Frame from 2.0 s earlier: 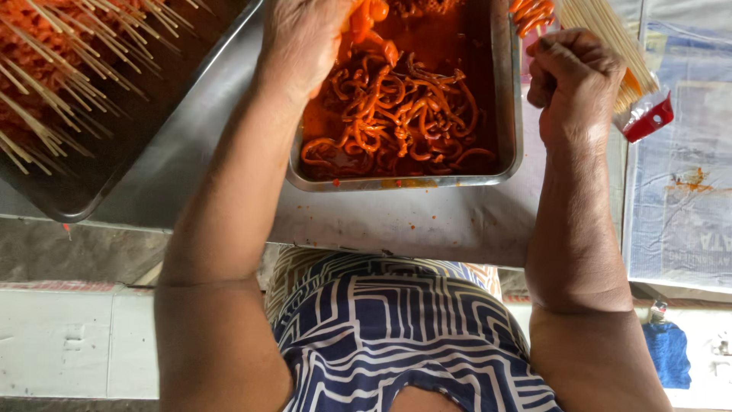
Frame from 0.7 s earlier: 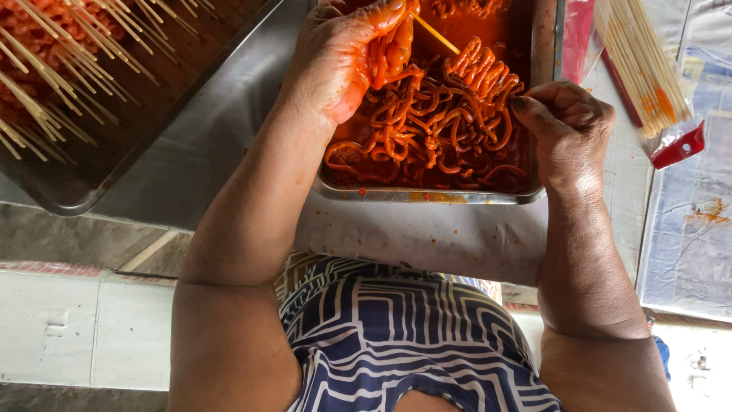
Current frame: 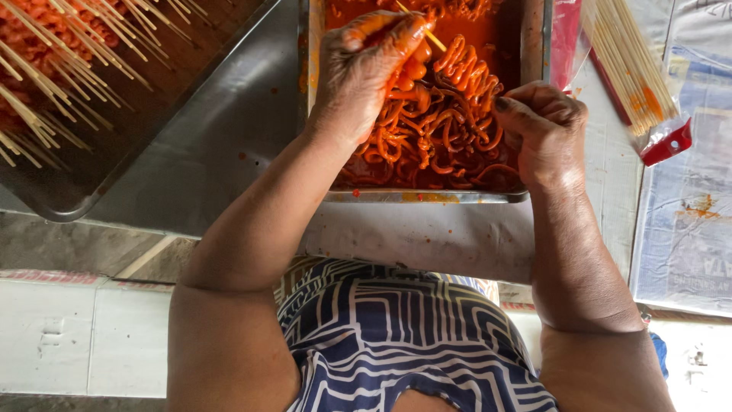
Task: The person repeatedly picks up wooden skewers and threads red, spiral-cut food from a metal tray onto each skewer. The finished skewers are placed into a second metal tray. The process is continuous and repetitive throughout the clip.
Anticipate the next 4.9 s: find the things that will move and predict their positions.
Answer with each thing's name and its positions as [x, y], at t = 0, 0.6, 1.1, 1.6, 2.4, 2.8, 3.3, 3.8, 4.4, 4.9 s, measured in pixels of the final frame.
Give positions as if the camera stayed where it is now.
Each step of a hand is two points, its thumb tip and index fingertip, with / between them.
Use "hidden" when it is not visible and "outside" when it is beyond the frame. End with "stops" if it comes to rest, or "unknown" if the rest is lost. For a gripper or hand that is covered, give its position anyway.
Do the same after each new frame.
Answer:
wooden skewer with red food: [460, 63] [473, 63] [478, 66] [465, 62] [468, 70] [469, 67] [457, 64] [470, 53] [474, 63] [474, 64]
red marinated food strand: [412, 55] [402, 44] [404, 41] [415, 43] [407, 45] [404, 41] [405, 34] [417, 22] [420, 31] [421, 29]
left hand: [411, 35]/[422, 30] [391, 16]/[397, 9] [396, 20]/[395, 9] [412, 27]/[417, 15] [388, 21]/[394, 18] [381, 13]/[379, 6] [393, 21]/[395, 8] [409, 25]/[412, 2] [387, 15]/[386, 0] [391, 13]/[394, 8]
right hand: [502, 105]/[506, 106] [517, 98]/[529, 97] [516, 97]/[530, 97] [503, 101]/[516, 104] [512, 99]/[528, 96] [518, 98]/[532, 99] [499, 104]/[510, 104] [508, 93]/[522, 97] [520, 93]/[524, 91] [517, 94]/[522, 93]

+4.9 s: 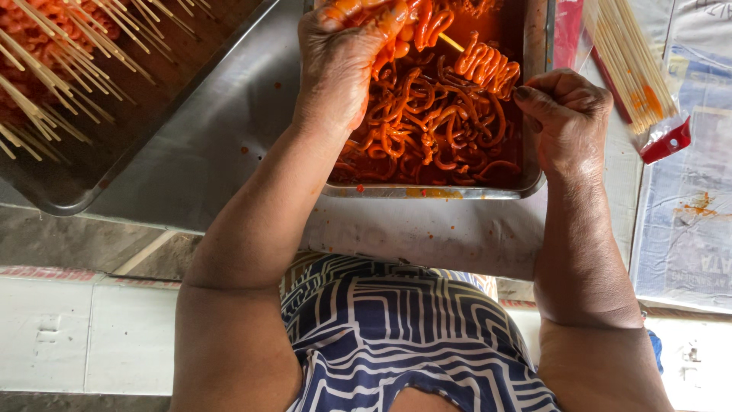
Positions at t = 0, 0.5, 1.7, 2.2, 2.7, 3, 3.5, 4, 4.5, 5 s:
wooden skewer with red food: [478, 61] [473, 59] [476, 60] [479, 58] [465, 55] [464, 55] [467, 45] [477, 41] [473, 53] [473, 53]
red marinated food strand: [428, 24] [427, 21] [426, 35] [429, 30] [426, 20] [428, 21] [434, 17] [445, 12] [435, 23] [435, 22]
left hand: [398, 7]/[401, 1] [412, 20]/outside [400, 14]/[405, 10] [400, 19]/[399, 4] [399, 8]/outside [405, 13]/outside [404, 10]/[401, 8] [391, 4]/[394, 5] [383, 5]/outside [391, 13]/outside
right hand: [520, 92]/[525, 90] [512, 94]/[519, 93] [528, 94]/[542, 88] [528, 88]/[541, 88] [508, 96]/[511, 96] [506, 99]/[508, 97] [507, 98]/[509, 94] [520, 93]/[519, 89] stops

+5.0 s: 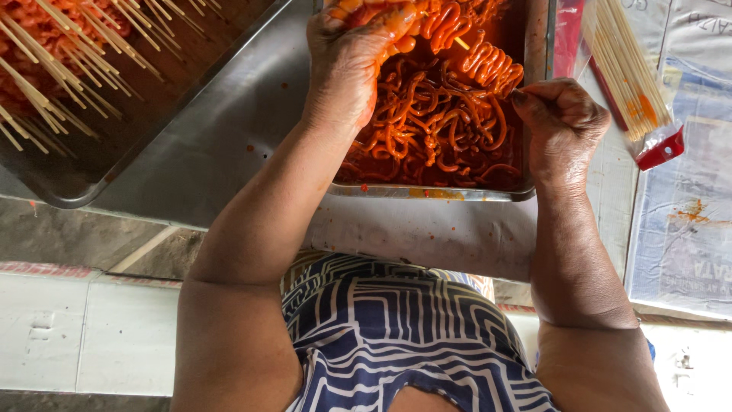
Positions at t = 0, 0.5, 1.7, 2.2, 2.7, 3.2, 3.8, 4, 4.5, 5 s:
wooden skewer with red food: [477, 56] [475, 55] [466, 61] [460, 48] [453, 45] [454, 48] [454, 50] [452, 50] [450, 52] [451, 59]
red marinated food strand: [444, 24] [444, 23] [444, 42] [439, 18] [437, 20] [437, 25] [434, 16] [433, 20] [433, 23] [429, 25]
left hand: [402, 14]/outside [406, 14]/outside [459, 63]/[462, 36] [461, 62]/[460, 37] [472, 85]/[473, 61] [466, 72]/[463, 64] [452, 51]/[455, 28] [457, 59]/[458, 34] [448, 55]/[448, 34] [432, 35]/[427, 16]
right hand: [520, 99]/[526, 96] [516, 102]/[524, 97] [506, 99]/[517, 104] [500, 105]/[497, 106] [496, 108]/[494, 111] [495, 109]/[493, 114] stops

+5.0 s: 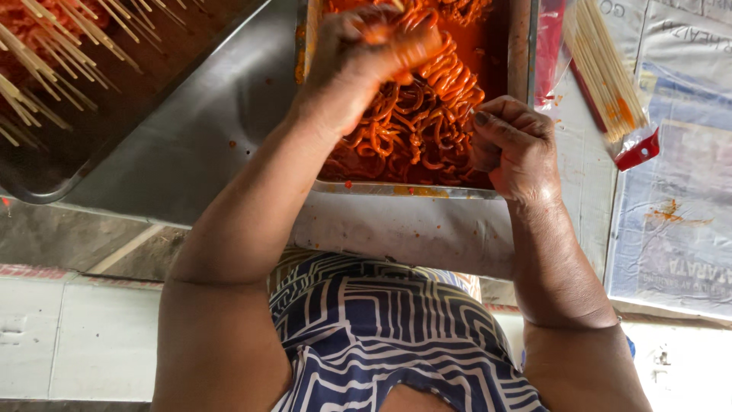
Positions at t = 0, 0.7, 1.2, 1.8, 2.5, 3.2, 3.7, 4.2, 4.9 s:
wooden skewer with red food: [440, 62] [440, 70] [447, 68] [540, 47] [554, 48] [502, 46] [468, 54] [467, 55] [466, 47]
red marinated food strand: [419, 27] [423, 48] [431, 45] hidden hidden hidden hidden hidden hidden
red marinated food strand: hidden hidden hidden [403, 73] [382, 46] [376, 56] [377, 54] [384, 55] [395, 57]
left hand: [422, 38]/[417, 19] [419, 51]/[432, 37] [417, 42]/[415, 29] [409, 76]/[391, 57] [390, 2]/[391, 17] [392, 14]/[386, 20] [388, 14]/[384, 21] unknown
right hand: [484, 114]/[481, 120] [484, 117]/[481, 124] [484, 110]/[482, 114] [550, 73]/[545, 84] [568, 69]/[563, 80] [533, 86]/[530, 89] [517, 93]/[518, 91] [517, 94]/[518, 93] [507, 95]/[511, 93]

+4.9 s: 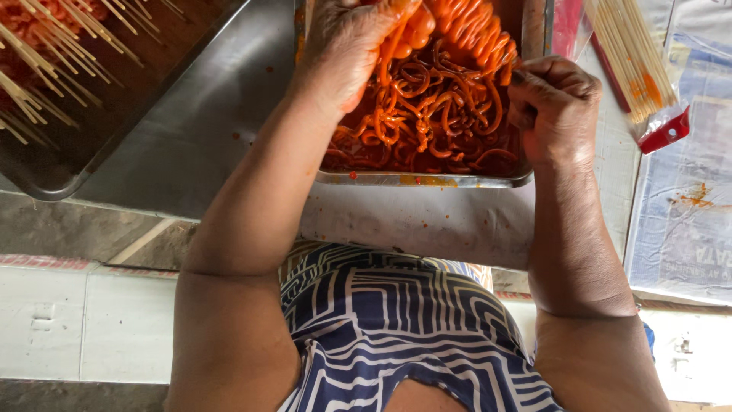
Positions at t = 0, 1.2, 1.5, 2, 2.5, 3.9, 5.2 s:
red marinated food strand: [395, 40] [386, 41] [397, 39] [399, 36] [396, 30] [405, 25] [398, 23]
left hand: outside/[419, 1] outside outside/[399, 1] [413, 6]/outside outside outside outside
right hand: [518, 78]/[522, 76] [529, 77]/[537, 71] [518, 78]/[529, 71] [537, 74]/[539, 68] [541, 69]/[546, 66] [542, 74]/[557, 66] [510, 89]/[514, 82]

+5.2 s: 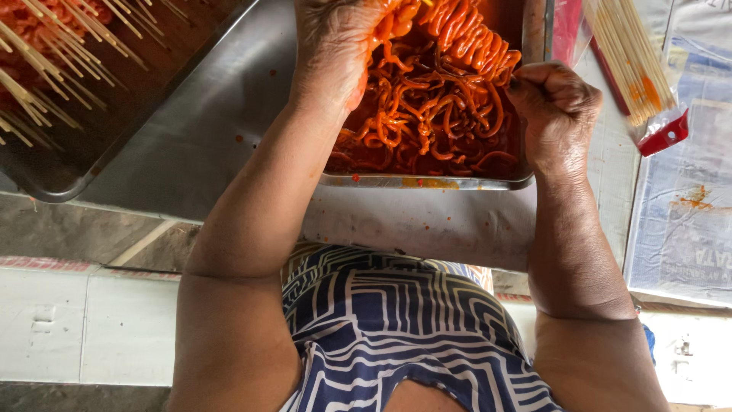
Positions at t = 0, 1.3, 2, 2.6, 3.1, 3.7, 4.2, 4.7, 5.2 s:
wooden skewer with red food: [469, 37] [503, 28] [474, 32] [468, 30] [478, 27] [476, 31] [476, 31] [476, 34] [479, 37]
red marinated food strand: [400, 23] [408, 18] [412, 16] [409, 16] [419, 19] [415, 17] [410, 19] [414, 24] [409, 27]
left hand: outside [413, 1]/[416, 4] outside outside outside outside outside outside/[399, 4] outside/[404, 2]
right hand: [512, 90]/[516, 82] [553, 76]/[548, 81] [538, 80]/[541, 75] [526, 80]/[532, 77] [523, 81]/[534, 75] [540, 78]/[547, 74] [539, 79]/[549, 72] [546, 78]/[549, 72] [552, 81]/[552, 76]

